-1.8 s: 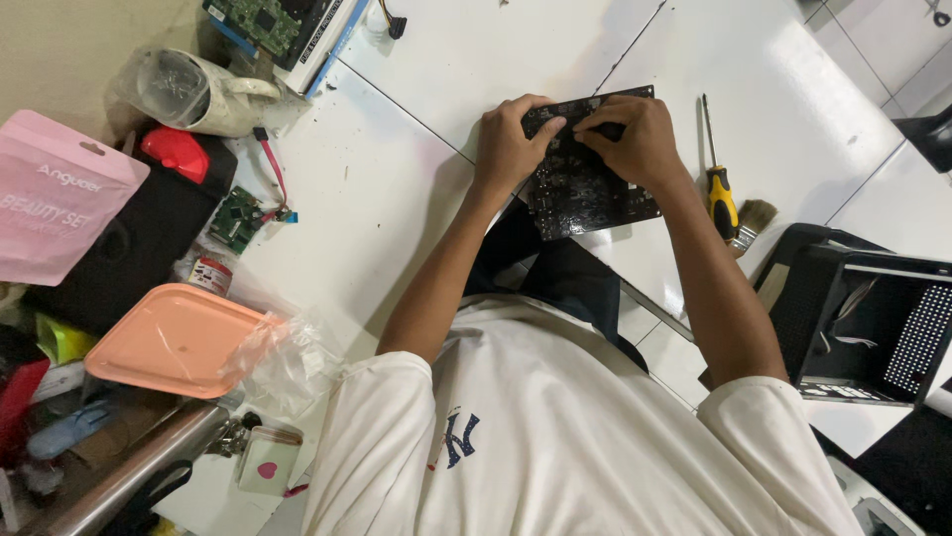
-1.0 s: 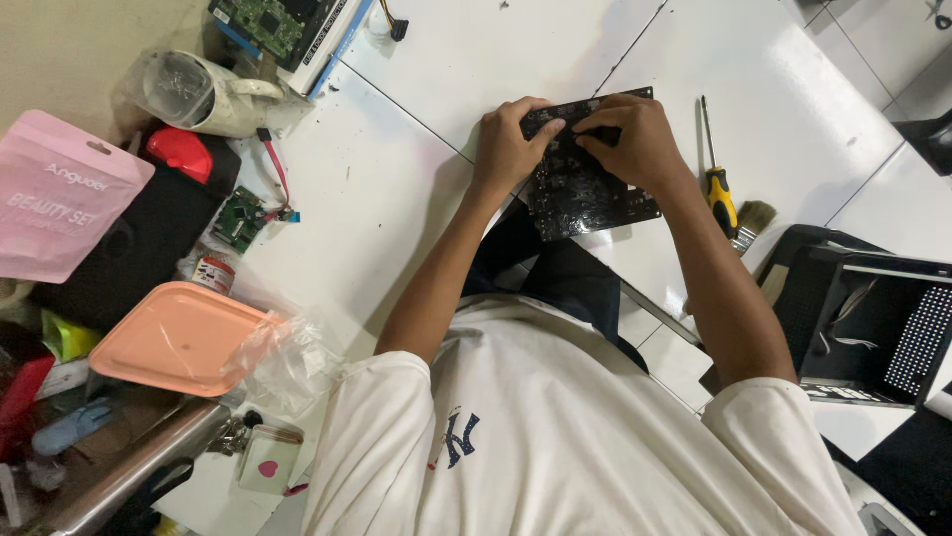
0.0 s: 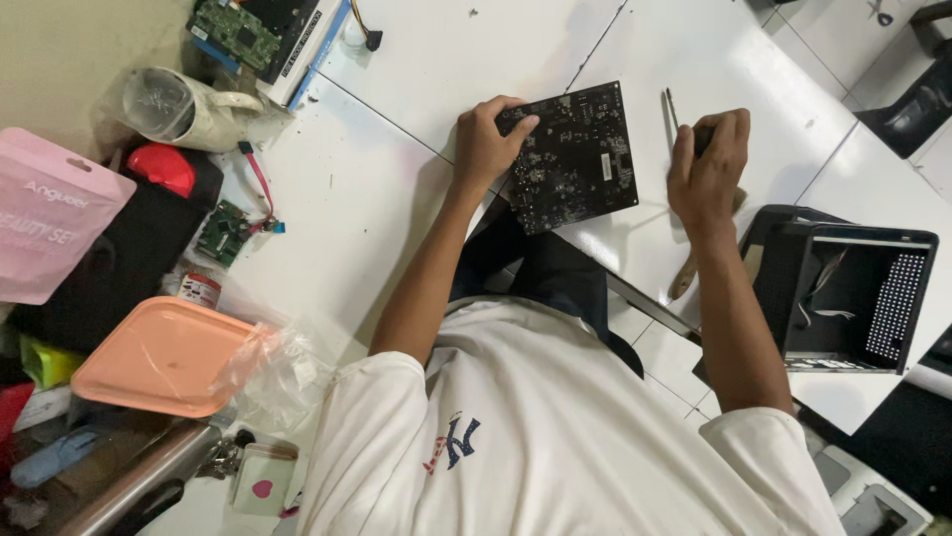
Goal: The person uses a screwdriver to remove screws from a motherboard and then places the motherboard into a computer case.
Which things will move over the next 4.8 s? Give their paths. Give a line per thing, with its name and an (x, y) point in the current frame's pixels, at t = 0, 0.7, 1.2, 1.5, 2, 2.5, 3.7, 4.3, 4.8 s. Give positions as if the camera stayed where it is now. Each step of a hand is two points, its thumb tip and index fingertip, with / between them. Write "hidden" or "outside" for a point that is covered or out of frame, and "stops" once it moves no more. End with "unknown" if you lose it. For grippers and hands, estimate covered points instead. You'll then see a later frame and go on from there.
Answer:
yellow and black screwdriver: (699, 138) (621, 134) (606, 119) (594, 119) (594, 117) (588, 113) (637, 204) hidden hidden
left hand: (535, 117)/(526, 106) (534, 116)/(527, 106) (535, 117)/(528, 108) (536, 118)/(528, 107) (535, 117)/(526, 108) (534, 118)/(526, 107) (546, 115)/(542, 113) (538, 119)/(542, 114) (547, 147)/(548, 133)
right hand: (688, 125)/(697, 134) (623, 115)/(654, 108) (604, 97)/(633, 88) (592, 98)/(620, 87) (590, 101)/(619, 91) (565, 101)/(592, 103) (589, 122)/(587, 116) (550, 119)/(545, 120) (562, 129)/(555, 136)

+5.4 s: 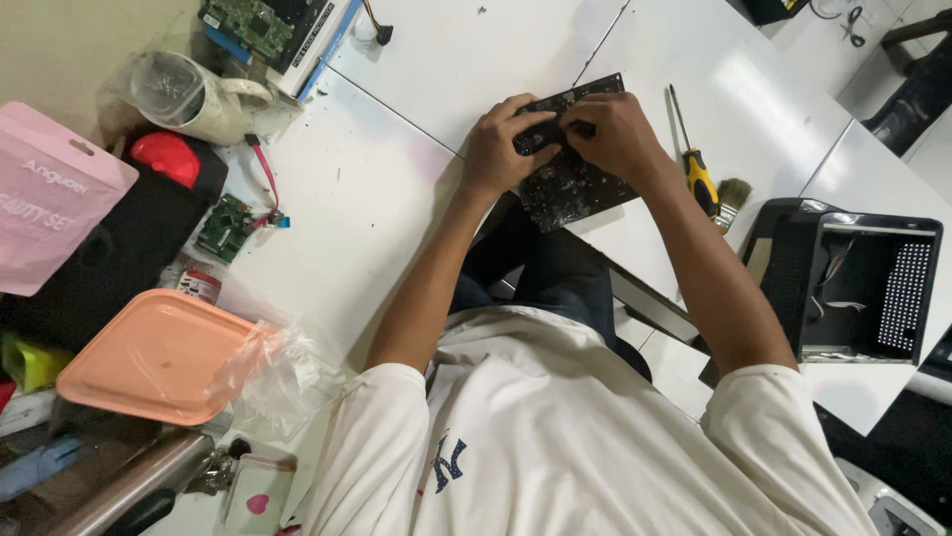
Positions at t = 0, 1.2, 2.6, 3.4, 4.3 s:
right hand: (569, 128)/(559, 127) (561, 132)/(556, 130) (585, 130)/(580, 113) (564, 132)/(561, 126) (562, 138)/(562, 131)

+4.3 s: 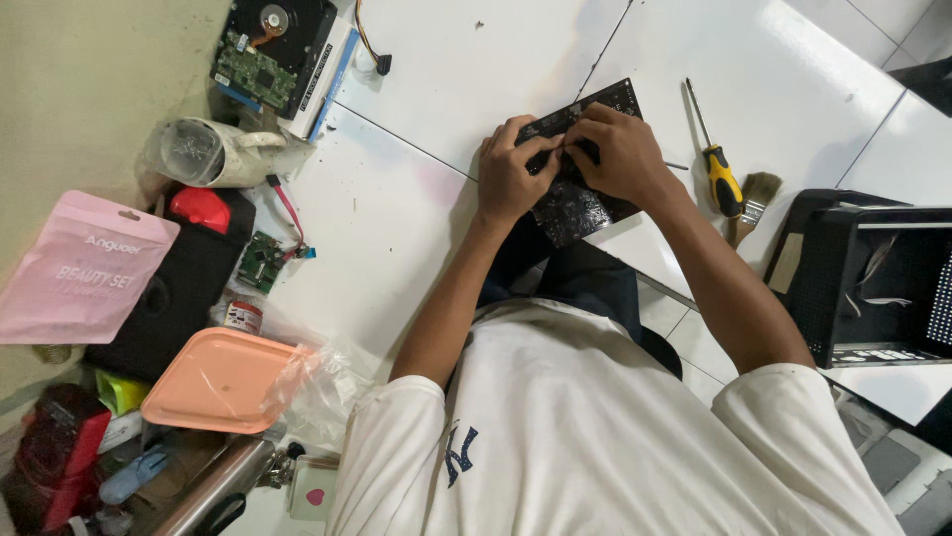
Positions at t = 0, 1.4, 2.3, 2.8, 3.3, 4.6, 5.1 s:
yellow and black screwdriver: (669, 164) hidden hidden (705, 118) (633, 138) (617, 145) (608, 139)
right hand: (571, 150)/(570, 143) (575, 140)/(576, 137) (575, 139)/(607, 122) (686, 78)/(685, 122) (688, 95)/(658, 131) (659, 103)/(631, 139) (644, 92)/(619, 128)

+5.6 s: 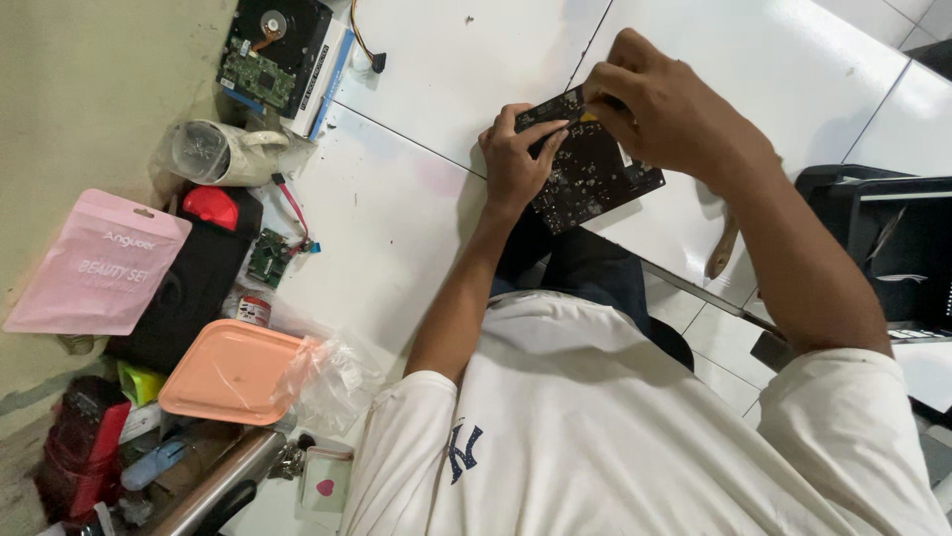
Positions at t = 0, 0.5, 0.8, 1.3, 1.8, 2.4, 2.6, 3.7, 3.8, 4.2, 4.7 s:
yellow and black screwdriver: (598, 113) (589, 114) (582, 107) (587, 106) (584, 111) (573, 116) (572, 116) (579, 122) (576, 123) (575, 125) hidden
left hand: (565, 133)/(564, 122) (572, 139)/(561, 97) (584, 121)/(578, 112) (583, 121)/(561, 135) (586, 122)/(588, 126) (572, 132)/(561, 137) (575, 134)/(543, 143) (571, 135)/(552, 146) (567, 137)/(555, 145) (572, 141)/(575, 129) (566, 134)/(545, 149)
right hand: (590, 110)/(590, 98) (614, 118)/(592, 101) (583, 97)/(593, 76) (587, 106)/(597, 79) (609, 115)/(577, 95) (591, 123)/(589, 123) (582, 125)/(572, 113) (595, 122)/(578, 102) (598, 124)/(585, 109) (587, 126)/(588, 114) (569, 134)/(560, 110)

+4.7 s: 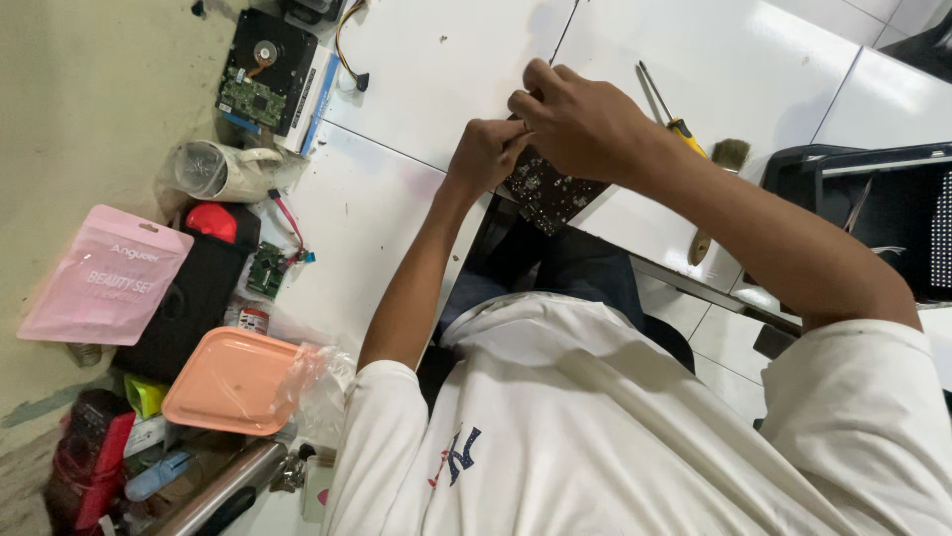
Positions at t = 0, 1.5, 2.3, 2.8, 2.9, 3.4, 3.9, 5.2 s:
yellow and black screwdriver: hidden (539, 123) hidden hidden hidden (516, 129) (523, 123) (543, 106)
left hand: (535, 132)/(517, 148) (541, 136)/(515, 145) (527, 129)/(496, 142) (530, 130)/(519, 134) (535, 131)/(524, 130) (520, 135)/(511, 142) (528, 135)/(525, 132) (526, 136)/(524, 117)
right hand: (532, 128)/(522, 107) (559, 122)/(536, 118) (527, 114)/(523, 100) (543, 114)/(541, 110) (553, 110)/(553, 110) (544, 128)/(514, 113) (539, 121)/(510, 112) (536, 103)/(560, 85)

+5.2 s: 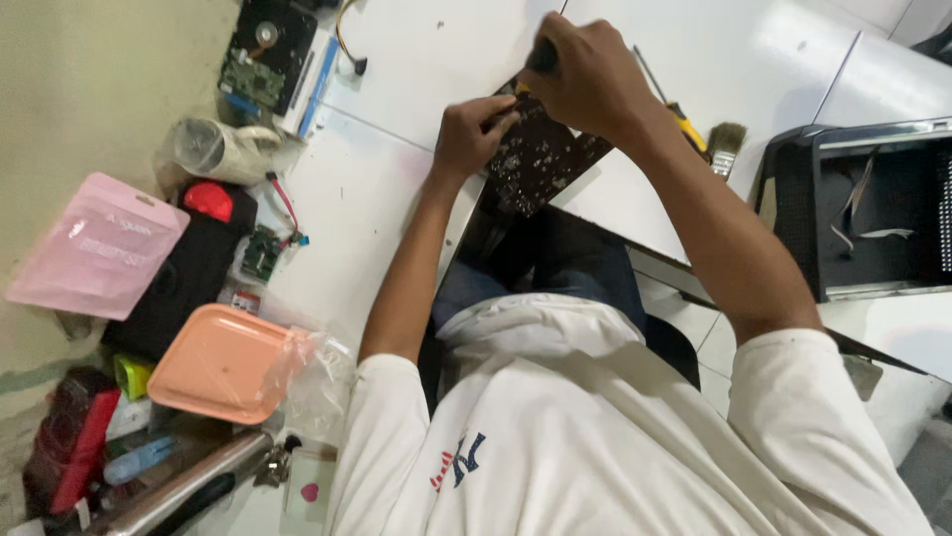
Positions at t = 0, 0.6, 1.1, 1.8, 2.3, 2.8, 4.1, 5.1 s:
black motherboard: (538, 140) (529, 112) (517, 112) (505, 129) (509, 129) (514, 134) (487, 110) (493, 116)
yellow and black screwdriver: (531, 77) (649, 109) (645, 108) (638, 108) (605, 112) (590, 100) (577, 95) (573, 94)
left hand: (518, 117)/(515, 98) (520, 115)/(503, 79) (508, 138)/(515, 142) (504, 167)/(509, 128) (522, 165)/(531, 96) (521, 172)/(540, 116) (519, 120)/(510, 85) (528, 133)/(526, 99)
right hand: (524, 75)/(547, 56) (638, 130)/(651, 144) (632, 130)/(644, 140) (627, 131)/(642, 140) (601, 134)/(619, 138) (569, 120)/(603, 112) (556, 105)/(557, 97) (544, 117)/(562, 112)

